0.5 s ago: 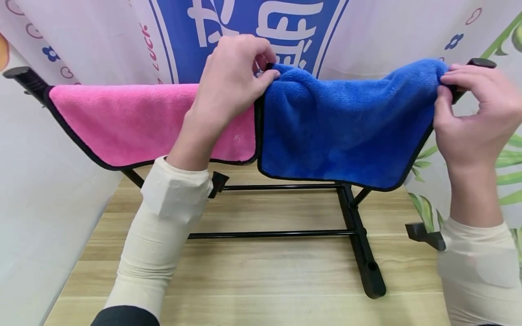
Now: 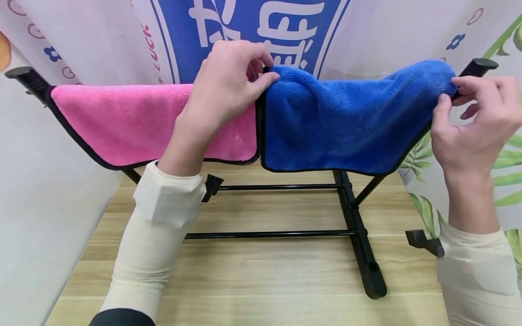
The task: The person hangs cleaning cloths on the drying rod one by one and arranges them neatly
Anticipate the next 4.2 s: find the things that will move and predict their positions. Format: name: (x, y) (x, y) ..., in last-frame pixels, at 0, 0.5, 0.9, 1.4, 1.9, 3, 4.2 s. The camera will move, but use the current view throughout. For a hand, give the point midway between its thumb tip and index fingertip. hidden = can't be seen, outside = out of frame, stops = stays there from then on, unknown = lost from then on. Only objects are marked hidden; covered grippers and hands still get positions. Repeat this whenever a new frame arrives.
left hand: (268, 72) (259, 81) (263, 89) (265, 83) (264, 65) (265, 87) (265, 66)
right hand: (442, 85) (444, 89) (444, 89) (456, 81) (468, 64) (441, 94) (466, 69)

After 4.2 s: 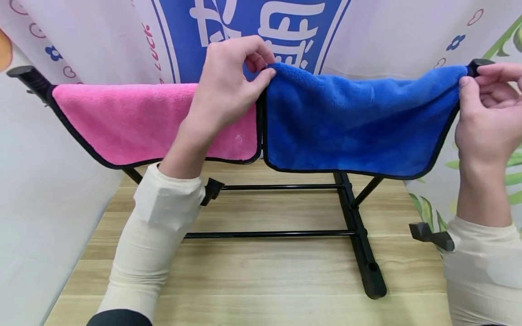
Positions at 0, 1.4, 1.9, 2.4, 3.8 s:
left hand: (266, 67) (266, 89) (266, 90) (264, 91) (246, 115)
right hand: (465, 71) (461, 83) (456, 83) (454, 83) (382, 124)

